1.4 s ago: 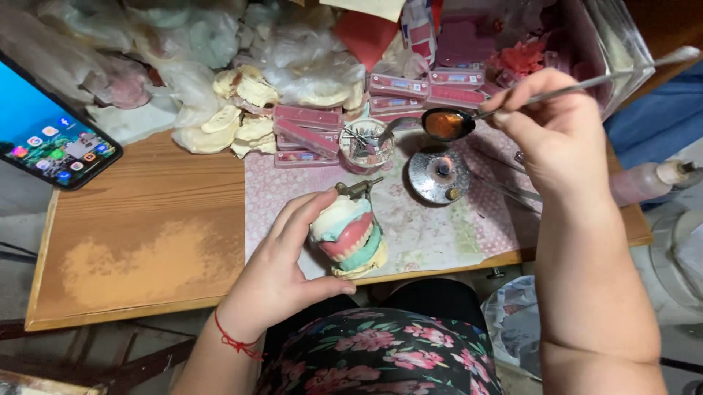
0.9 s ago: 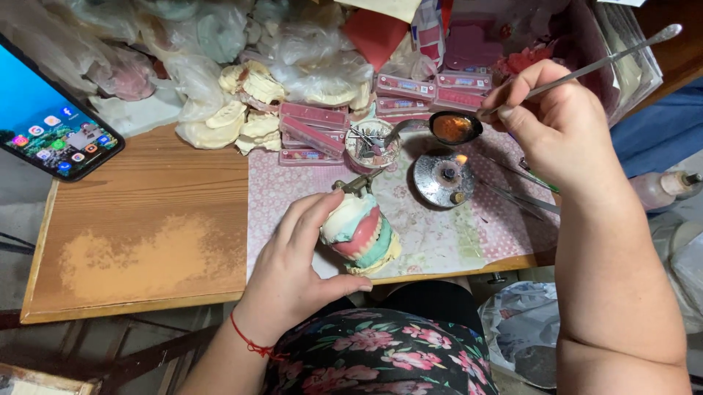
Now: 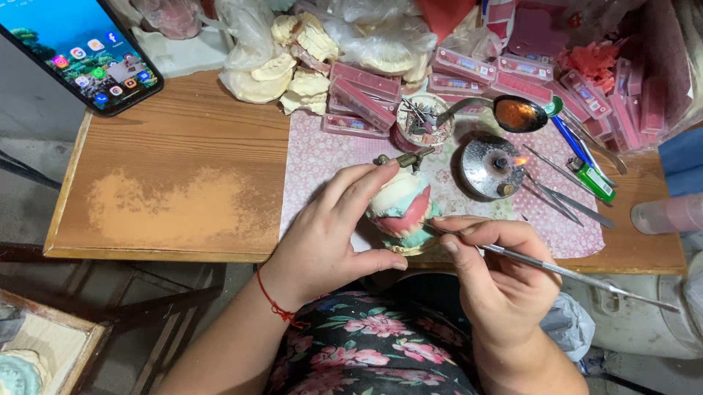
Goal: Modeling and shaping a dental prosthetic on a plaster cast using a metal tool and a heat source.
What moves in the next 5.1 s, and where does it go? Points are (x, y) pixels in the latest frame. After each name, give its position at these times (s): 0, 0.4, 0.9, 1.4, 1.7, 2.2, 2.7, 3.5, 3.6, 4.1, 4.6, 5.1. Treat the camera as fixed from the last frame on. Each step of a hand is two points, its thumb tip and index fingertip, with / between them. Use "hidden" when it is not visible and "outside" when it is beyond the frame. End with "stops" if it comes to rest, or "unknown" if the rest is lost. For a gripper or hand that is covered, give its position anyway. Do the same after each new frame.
long metal wax spatula: (551, 268) (553, 270) (561, 265) (562, 271) (554, 282) (558, 273) (566, 250) (693, 119) (690, 98) (689, 79) (683, 161) (565, 245)
hinged plaster dental cast with pink wax denture: (404, 208) (404, 207) (404, 207) (404, 207) (403, 207) (403, 207) (403, 208) (406, 208) (406, 208) (413, 213) (421, 200) (426, 210)
left hand: (406, 264)/(393, 169) (406, 263)/(394, 167) (405, 264)/(393, 167) (404, 263)/(393, 168) (404, 264)/(393, 167) (405, 263)/(394, 168) (403, 263)/(392, 168) (352, 232)/(398, 151) (346, 213)/(411, 149) (394, 220)/(421, 173) (403, 210)/(426, 148) (394, 216)/(438, 165)
right hand: (453, 240)/(470, 239) (454, 240)/(469, 239) (455, 242)/(471, 241) (451, 246)/(464, 245) (456, 243)/(461, 246) (458, 237)/(462, 241) (457, 232)/(471, 230) (596, 118)/(635, 109) (579, 113)/(616, 102) (581, 102)/(617, 93) (605, 153)/(650, 152) (510, 235)/(529, 232)

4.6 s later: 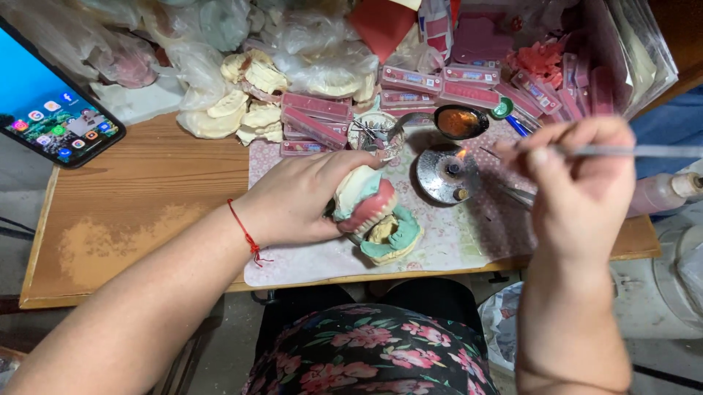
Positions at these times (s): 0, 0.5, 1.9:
long metal wax spatula: (604, 150) (510, 241) (479, 272)
hinged plaster dental cast with pink wax denture: (373, 213) (379, 222) (356, 205)
left hand: (361, 224)/(373, 163) (353, 231)/(385, 178) (334, 239)/(350, 153)
right hand: (536, 150)/(575, 145) (458, 238)/(478, 233) (431, 253)/(453, 254)

